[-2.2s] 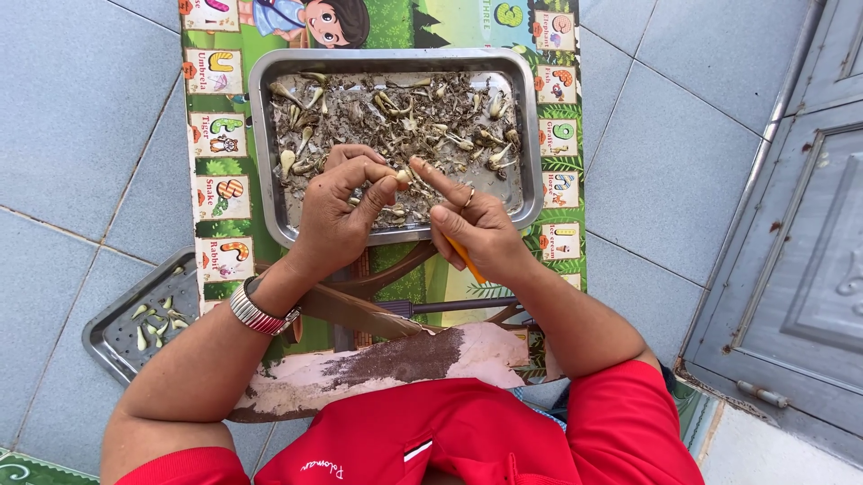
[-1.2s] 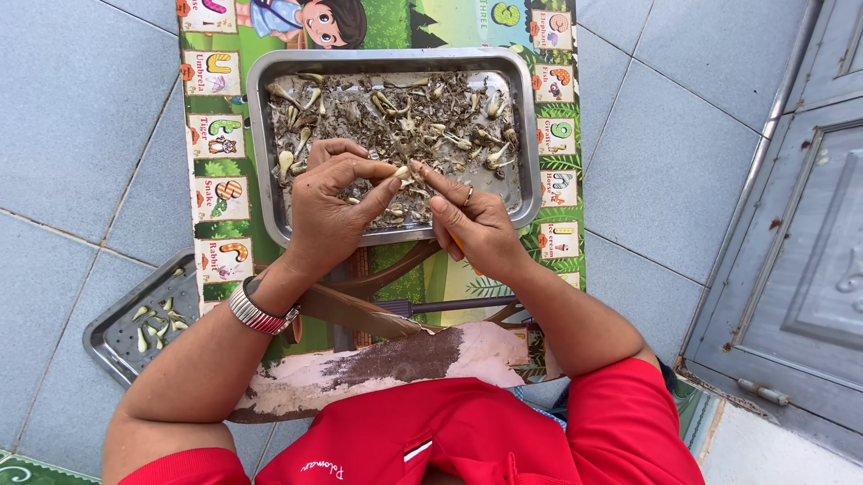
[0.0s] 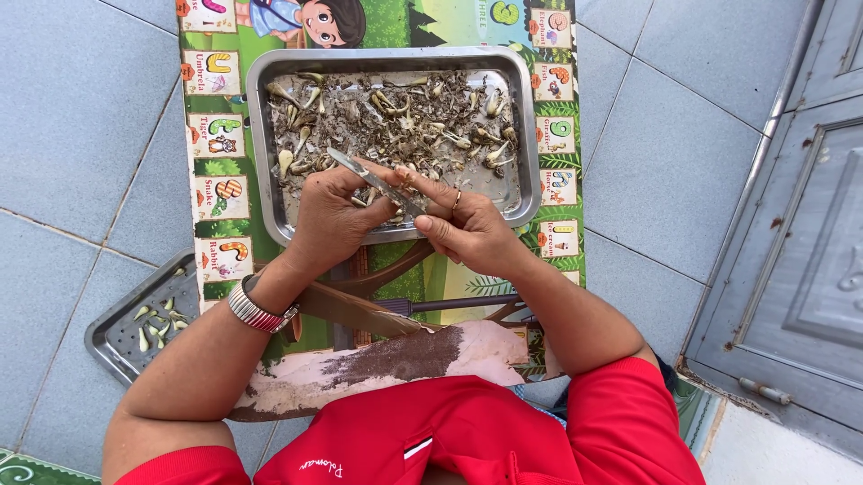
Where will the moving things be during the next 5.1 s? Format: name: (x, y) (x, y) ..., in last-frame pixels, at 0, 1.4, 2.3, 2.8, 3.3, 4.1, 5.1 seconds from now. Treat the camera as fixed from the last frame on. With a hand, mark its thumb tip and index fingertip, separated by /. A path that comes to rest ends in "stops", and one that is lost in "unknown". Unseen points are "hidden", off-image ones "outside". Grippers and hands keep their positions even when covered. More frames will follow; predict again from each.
orange-handled knife: (410, 209) (418, 197) (422, 197) (459, 150) (450, 175) (429, 197) (423, 202)
left hand: (404, 195)/(398, 183) (409, 192)/(401, 182) (405, 189)/(402, 188) (402, 186)/(409, 189) (397, 179)/(409, 183) (396, 175)/(408, 181) (393, 173)/(411, 191)
right hand: (421, 220)/(405, 170) (424, 205)/(409, 170) (424, 209)/(412, 161) (463, 173)/(448, 140) (452, 182)/(441, 144) (436, 197)/(424, 154) (428, 206)/(414, 173)

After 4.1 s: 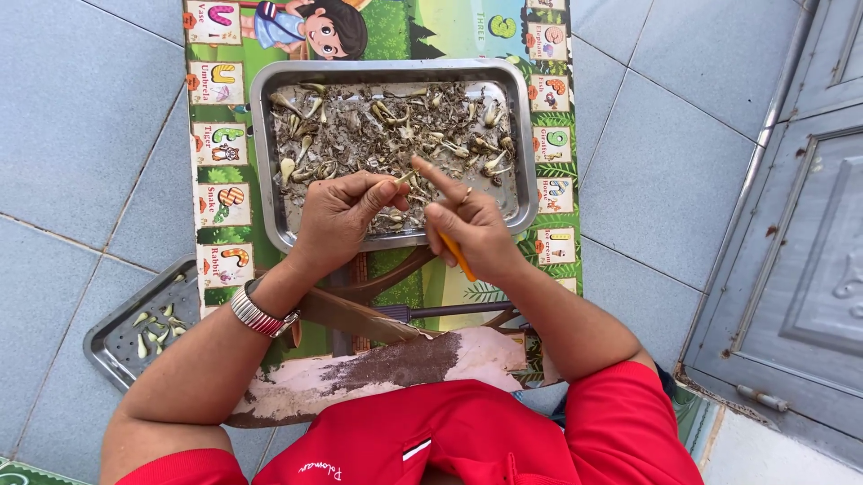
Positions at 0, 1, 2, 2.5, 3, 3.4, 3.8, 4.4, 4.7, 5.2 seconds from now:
orange-handled knife: (427, 203) (422, 208) (446, 186) (456, 167) (452, 169) (457, 161) (458, 161) (430, 202) (434, 200) (445, 190)
small pale garlic clove: (401, 181) (400, 183) (394, 189) (395, 191) (398, 192) (400, 194) (398, 193) (391, 203) (399, 212) (404, 199)
left hand: (395, 182)/(407, 189) (392, 180)/(410, 198) (393, 194)/(395, 189) (392, 199)/(397, 200) (400, 198)/(404, 191) (401, 201)/(403, 194) (398, 201)/(401, 196) (383, 204)/(392, 209) (391, 214)/(399, 217) (407, 205)/(405, 204)
right hand: (434, 204)/(423, 162) (427, 213)/(413, 180) (447, 193)/(435, 153) (459, 183)/(446, 148) (457, 189)/(444, 153) (460, 184)/(445, 150) (460, 181)/(446, 149) (433, 218)/(418, 175) (437, 210)/(422, 176) (445, 197)/(430, 165)

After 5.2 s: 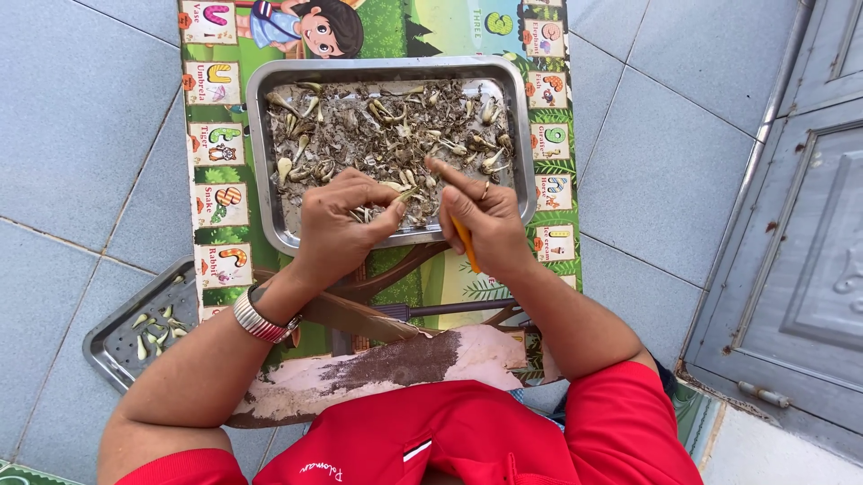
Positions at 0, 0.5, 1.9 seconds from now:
orange-handled knife: (444, 187) (455, 158) (440, 191)
right hand: (444, 194)/(428, 163) (458, 180)/(441, 142) (442, 200)/(431, 157)

